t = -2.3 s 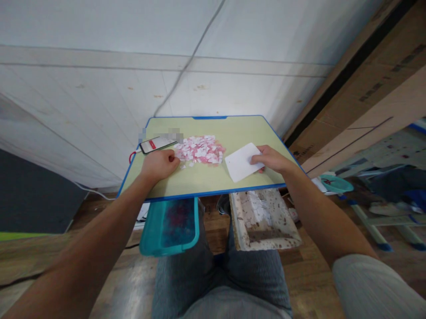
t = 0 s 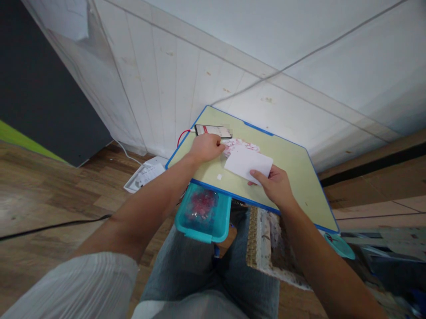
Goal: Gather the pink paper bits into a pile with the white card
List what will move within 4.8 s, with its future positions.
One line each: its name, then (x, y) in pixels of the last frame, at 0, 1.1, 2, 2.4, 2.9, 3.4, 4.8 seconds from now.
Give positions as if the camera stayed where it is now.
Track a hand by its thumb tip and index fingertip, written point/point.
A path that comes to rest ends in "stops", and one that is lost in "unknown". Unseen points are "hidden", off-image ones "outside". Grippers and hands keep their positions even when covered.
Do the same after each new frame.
white card: (248, 165) (259, 179) (259, 170) (263, 172) (265, 172) stops
left hand: (222, 146)/(217, 149) (221, 146)/(217, 148) (220, 146)/(215, 149) (221, 159)/(217, 160) (195, 207)/(189, 207) (194, 202)/(191, 203) (217, 201)/(219, 198)
right hand: (248, 173)/(250, 170) (261, 184)/(261, 179) (261, 176)/(261, 175) (268, 177)/(266, 175) stops

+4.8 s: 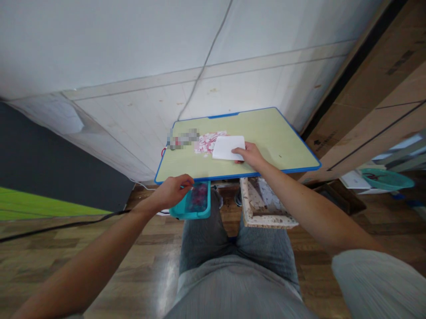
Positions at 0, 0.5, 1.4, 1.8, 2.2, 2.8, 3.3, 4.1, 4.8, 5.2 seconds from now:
white card: (229, 148) (231, 146) (226, 147) (218, 142) (222, 140) (215, 142) (226, 145) (229, 145) (227, 145) (232, 146)
small white paper scrap: hidden hidden hidden (206, 155) (211, 157) (211, 157) (215, 161) (217, 159) (215, 159) (220, 160)
left hand: (191, 188)/(195, 185) (207, 157)/(208, 157) (194, 138)/(196, 137) (194, 130)/(194, 130) (195, 132)/(196, 132) stops
right hand: (232, 151)/(232, 149) (235, 149)/(236, 147) (229, 150)/(231, 149) (220, 145)/(224, 145) (223, 143)/(226, 143) (217, 145)/(220, 145) (229, 146)/(232, 147) (231, 148)/(234, 147) (229, 149)/(232, 148) (235, 149)/(237, 149)

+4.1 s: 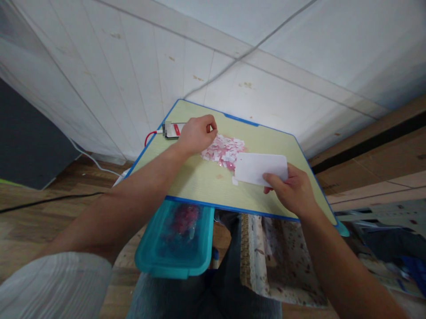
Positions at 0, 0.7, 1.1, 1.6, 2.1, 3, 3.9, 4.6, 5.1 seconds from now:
white card: (261, 169) (258, 169) (264, 173) (289, 188) (306, 198) (314, 213) (236, 187) (227, 180) (224, 190)
small white paper scrap: (235, 181) (233, 180) (240, 185) (259, 199) (272, 208) hidden hidden hidden hidden
right hand: (264, 176)/(265, 175) (262, 176)/(261, 174) (271, 181)/(270, 180) (290, 193)/(290, 190) (310, 204)/(310, 201) (320, 217)/(319, 210) (241, 193)/(243, 196) (231, 189)/(234, 194) (228, 200)/(231, 203)

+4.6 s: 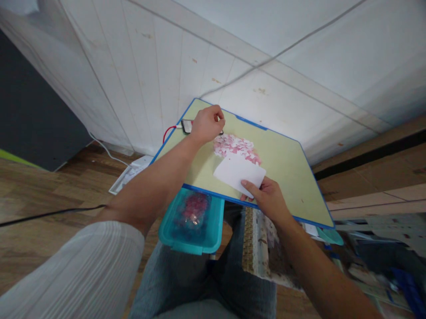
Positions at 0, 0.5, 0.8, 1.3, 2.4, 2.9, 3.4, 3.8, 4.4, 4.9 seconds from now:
white card: (240, 175) (238, 183) (254, 174) (246, 159) (253, 178) (243, 166) (234, 170) (237, 172) (292, 198) (293, 200)
left hand: (222, 122)/(222, 122) (222, 122)/(223, 122) (223, 122)/(223, 122) (228, 131)/(223, 133) (228, 126)/(222, 130) (227, 125)/(221, 129) (224, 123)/(219, 128) (213, 128)/(207, 134) (198, 160)/(191, 168) (201, 165)/(196, 168)
right hand: (244, 182)/(245, 188) (242, 191)/(242, 195) (255, 183)/(254, 183) (247, 165)/(248, 165) (253, 188)/(254, 187) (245, 176)/(246, 177) (240, 176)/(239, 177) (243, 180)/(241, 180) (295, 207)/(288, 199) (297, 213)/(291, 204)

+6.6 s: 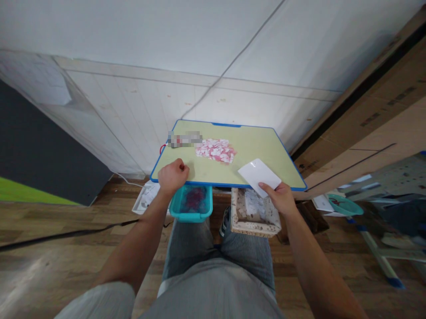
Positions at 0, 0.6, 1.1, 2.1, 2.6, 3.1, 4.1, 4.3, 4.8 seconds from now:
white card: (260, 177) (267, 198) (266, 202) (256, 203) (252, 206) (254, 211) (256, 213) (254, 210) (252, 208)
teal plastic container: (192, 203) (192, 203) (189, 206) (202, 215) hidden hidden (202, 223) (204, 214) (205, 211)
left hand: (185, 167)/(183, 170) (186, 167)/(183, 170) (179, 189)/(172, 185) (191, 192)/(193, 187) unknown
right hand: (261, 185)/(261, 180) (267, 203)/(267, 198) (270, 206)/(272, 200) (260, 207)/(260, 203) (255, 208)/(254, 207) (257, 214)/(257, 214) (257, 215)/(258, 217) (256, 211)/(257, 214) (252, 208)/(254, 211)

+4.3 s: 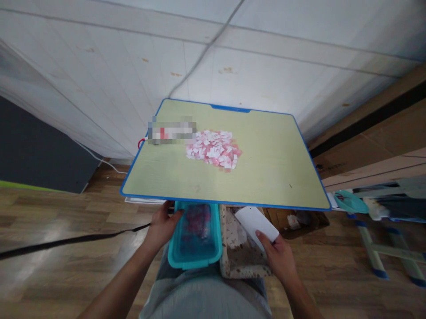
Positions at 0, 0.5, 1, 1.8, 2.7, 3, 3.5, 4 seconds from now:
white card: (257, 228) (255, 225) (258, 227) (252, 225) (259, 231) (263, 233) (289, 213) (247, 138)
left hand: (181, 210)/(180, 205) (186, 203)/(186, 201) (188, 214)/(188, 203) (184, 212)/(185, 205) (184, 221)/(179, 202) (180, 226)/(172, 205) (192, 209)/(181, 190) (154, 88)/(149, 82)
right hand: (260, 233)/(260, 231) (256, 228)/(257, 226) (260, 231)/(260, 228) (253, 226)/(253, 225) (260, 238)/(260, 238) (262, 239)/(262, 236) (289, 221)/(288, 215) (254, 145)/(257, 138)

